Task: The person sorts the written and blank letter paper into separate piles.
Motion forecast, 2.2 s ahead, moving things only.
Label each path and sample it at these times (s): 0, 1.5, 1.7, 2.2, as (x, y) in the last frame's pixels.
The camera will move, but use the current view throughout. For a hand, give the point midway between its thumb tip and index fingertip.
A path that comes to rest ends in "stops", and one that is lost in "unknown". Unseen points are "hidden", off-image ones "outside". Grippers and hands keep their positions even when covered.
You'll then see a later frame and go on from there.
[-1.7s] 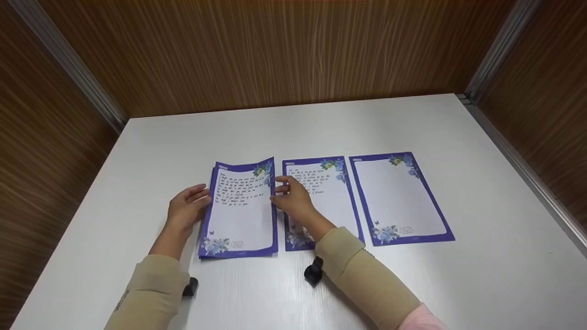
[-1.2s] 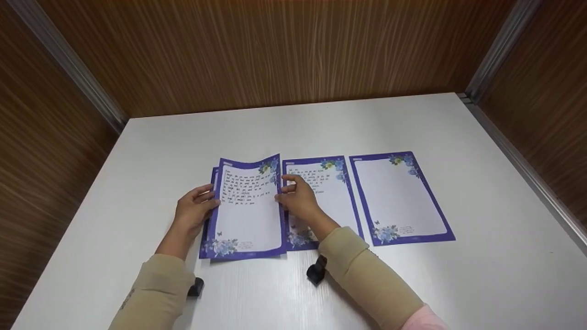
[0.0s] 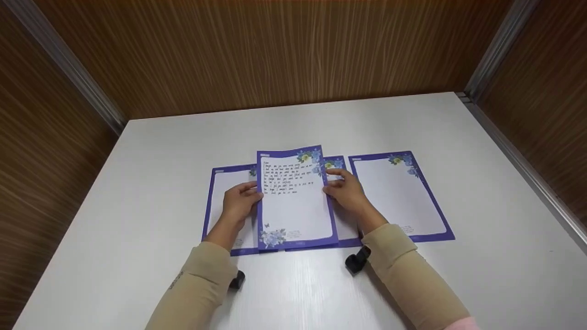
letter paper with long handwritten text: (294, 198) (319, 200) stops
left hand: (265, 187) (286, 188) (284, 189) (277, 184)
right hand: (330, 178) (357, 176) (357, 176) (356, 170)

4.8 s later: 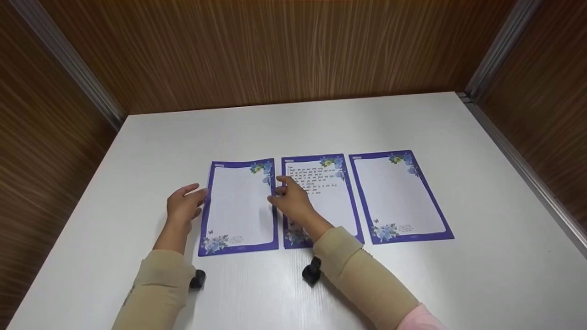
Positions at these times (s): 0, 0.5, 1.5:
blank purple-bordered letter paper: (241, 205) (240, 205) (274, 198)
left hand: (207, 185) (209, 184) (245, 185)
right hand: (278, 185) (278, 183) (311, 180)

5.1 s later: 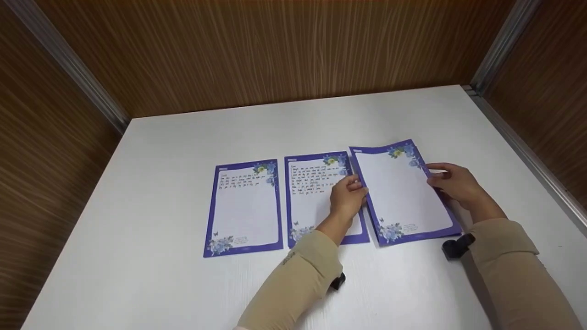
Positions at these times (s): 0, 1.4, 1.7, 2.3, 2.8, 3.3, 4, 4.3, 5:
left hand: (368, 180) (358, 176) (343, 173) (312, 172) (286, 172) (255, 174) (225, 179) (215, 182) (214, 184)
right hand: (431, 171) (433, 161) (421, 157) (381, 157) (352, 161) (324, 167) (295, 179) (288, 183) (283, 184)

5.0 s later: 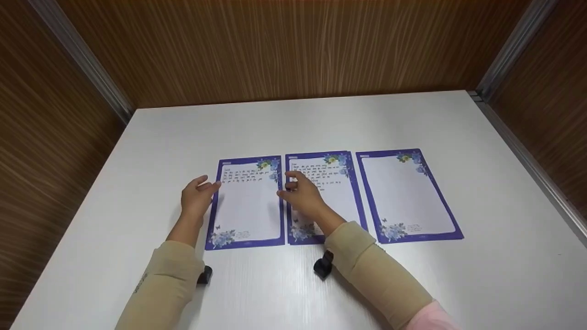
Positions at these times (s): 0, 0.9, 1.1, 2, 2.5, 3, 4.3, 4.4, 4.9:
letter paper with short handwritten text: (247, 201) (246, 201) (246, 200) (273, 195) (293, 192) (311, 191) (323, 196) stops
left hand: (218, 178) (214, 176) (214, 176) (245, 182) (264, 179) (282, 178) (290, 181) (289, 181) (279, 177)
right hand: (286, 180) (283, 180) (284, 179) (309, 176) (329, 173) (346, 172) (360, 173) (360, 173) (348, 171)

